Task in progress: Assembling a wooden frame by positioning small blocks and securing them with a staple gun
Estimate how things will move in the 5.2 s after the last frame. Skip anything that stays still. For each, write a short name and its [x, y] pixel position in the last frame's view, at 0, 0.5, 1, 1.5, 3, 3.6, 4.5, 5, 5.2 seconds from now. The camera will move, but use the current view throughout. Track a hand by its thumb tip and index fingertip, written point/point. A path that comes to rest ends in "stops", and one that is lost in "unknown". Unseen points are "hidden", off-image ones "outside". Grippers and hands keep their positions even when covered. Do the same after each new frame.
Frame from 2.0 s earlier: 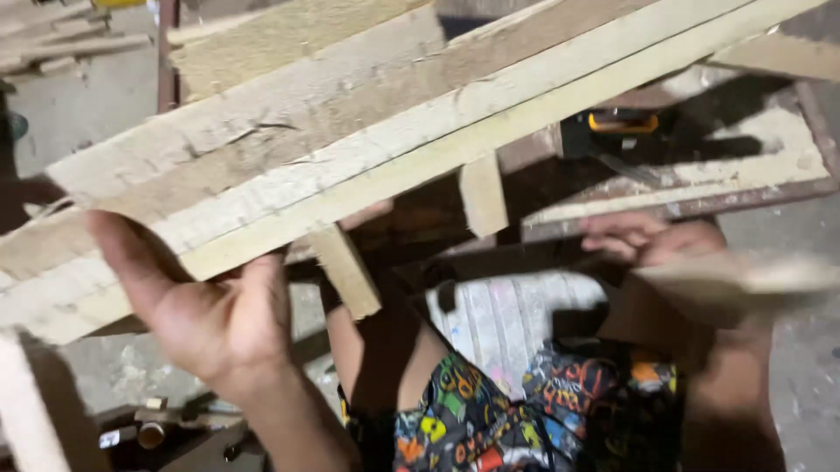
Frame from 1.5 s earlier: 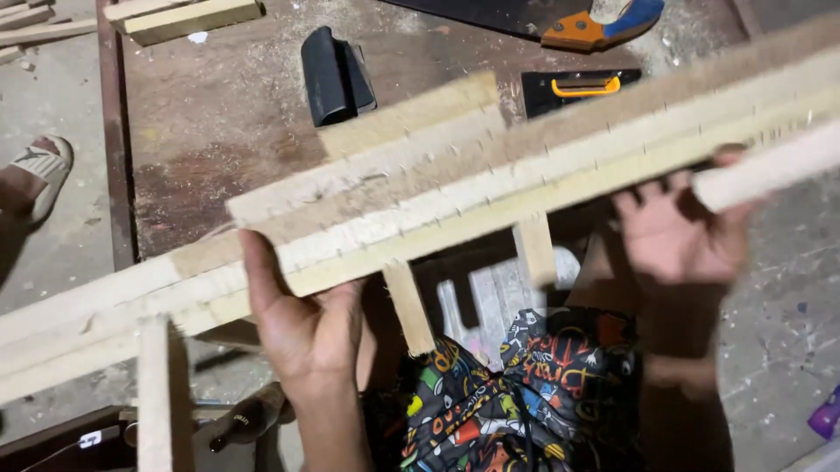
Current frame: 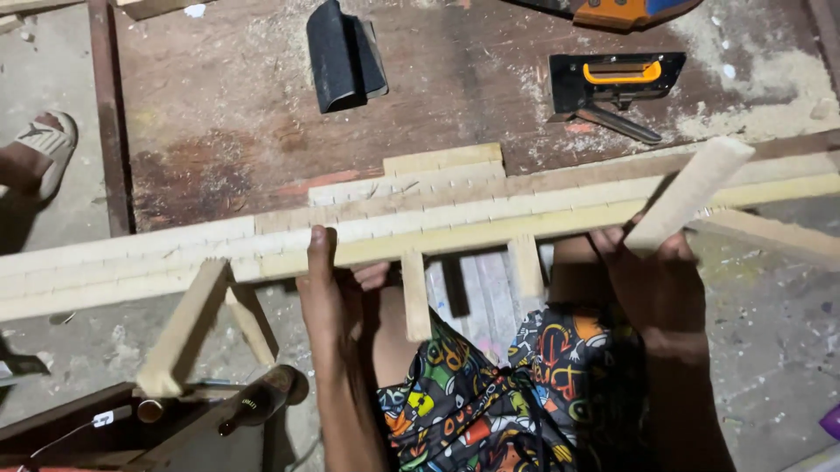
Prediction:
small wooden block: [689, 194] [654, 172] [612, 196] [504, 335] [489, 308] stops
left hand: [320, 227]/[336, 224] [333, 228]/[353, 231] [341, 241]/[365, 266] [433, 341]/[446, 330] [444, 320]/[457, 326] [441, 315]/[460, 322] [491, 319]/[480, 292] stops
right hand: [635, 236]/[632, 234] [666, 214]/[626, 192] [627, 237]/[607, 228] [549, 333]/[527, 327] [532, 314]/[514, 330] [529, 309]/[513, 326] [526, 309]/[507, 321] [653, 164]/[654, 162] [627, 125]/[622, 70]

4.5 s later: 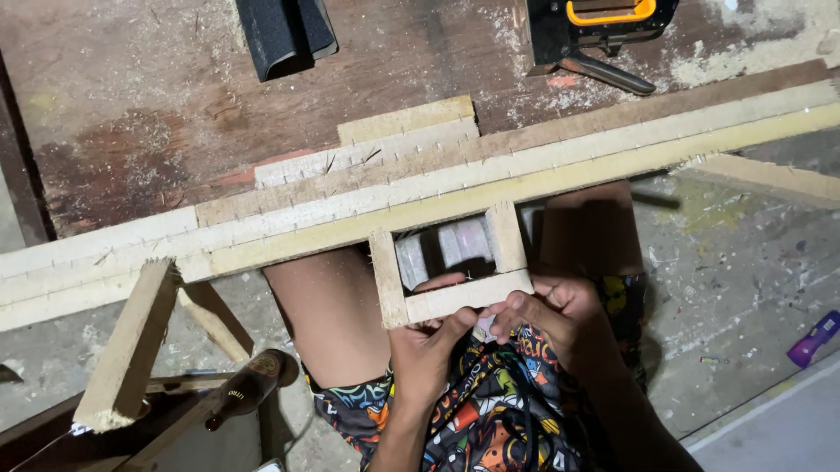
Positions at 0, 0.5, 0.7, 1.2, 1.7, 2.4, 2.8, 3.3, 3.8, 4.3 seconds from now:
black and orange staple gun: [598, 30] [598, 30] [584, 27] [621, 53] [581, 262] [567, 262] stops
left hand: [472, 313]/[459, 281] [467, 313]/[459, 281] [469, 311]/[460, 280] [469, 314]/[456, 282] [466, 311]/[463, 304] [461, 310]/[458, 285] stops
right hand: [509, 298]/[490, 310] [645, 130]/[645, 126] [613, 81]/[607, 14] [649, 92]/[650, 51] [595, 279]/[582, 274] [588, 242]/[586, 269] [572, 242]/[574, 302] [593, 263]/[576, 270] [587, 275]/[570, 281] [586, 270]/[574, 274]

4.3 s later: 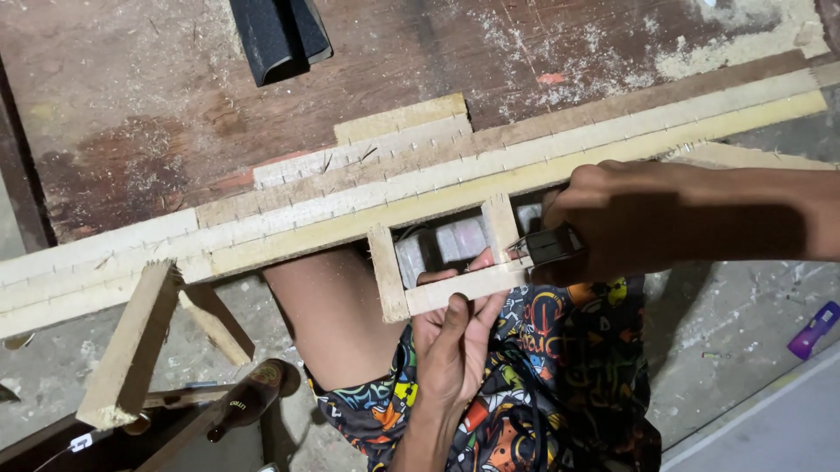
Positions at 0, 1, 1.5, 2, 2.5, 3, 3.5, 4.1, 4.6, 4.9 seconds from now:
black and orange staple gun: [554, 248] [580, 237] [561, 243] [559, 240] [584, 232] [575, 241] [568, 244] [607, 202] [472, 266] [430, 263]
left hand: [458, 301]/[454, 277] [466, 298]/[450, 275] [468, 300]/[453, 275] [464, 298]/[453, 273] [466, 298]/[457, 272] [466, 298]/[458, 289] [468, 300]/[457, 275] [468, 301]/[457, 273] [432, 315]/[426, 278] [426, 308]/[429, 282]
right hand: [578, 253]/[567, 259] [616, 219]/[571, 231] [582, 230]/[581, 248] [595, 235]/[555, 243] [592, 235]/[586, 261] [590, 269]/[604, 263] [578, 274]/[574, 272] [655, 185]/[612, 201] [484, 221]/[489, 222] [435, 210]/[448, 211]

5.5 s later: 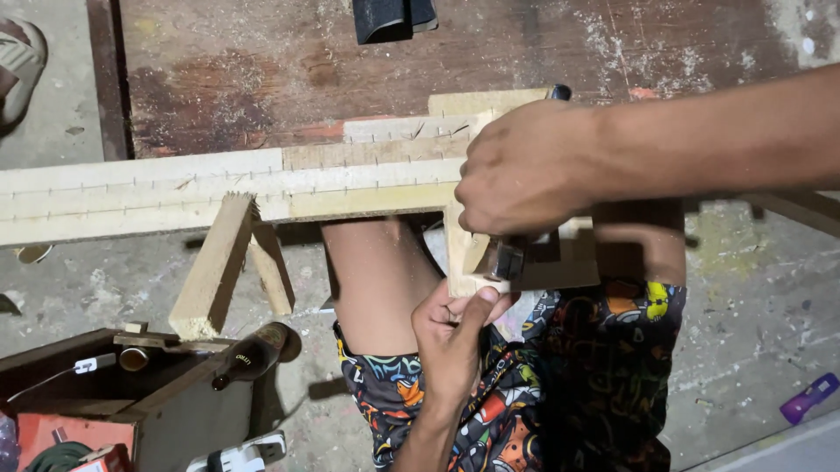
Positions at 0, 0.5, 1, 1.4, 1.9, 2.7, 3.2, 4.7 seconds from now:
long wooden frame: [453, 165] [450, 161] [458, 162] [463, 165] [447, 166] [470, 163] [456, 168] [461, 163]
black and orange staple gun: [501, 253] [494, 254] [512, 231] [510, 259] [501, 266] [513, 257] [503, 258] [508, 246]
left hand: [491, 290]/[491, 269] [484, 289]/[486, 287] [488, 297]/[479, 287] [473, 297]/[479, 278] [470, 296]/[479, 284] [477, 296]/[481, 277] [478, 294]/[479, 281] [477, 292]/[479, 266]
right hand: [492, 216]/[502, 202] [492, 215]/[515, 208] [512, 200]/[501, 192] [515, 203]/[529, 207] [485, 208]/[514, 208] [534, 208]/[532, 205] [508, 198]/[516, 210] [512, 199]/[521, 197]

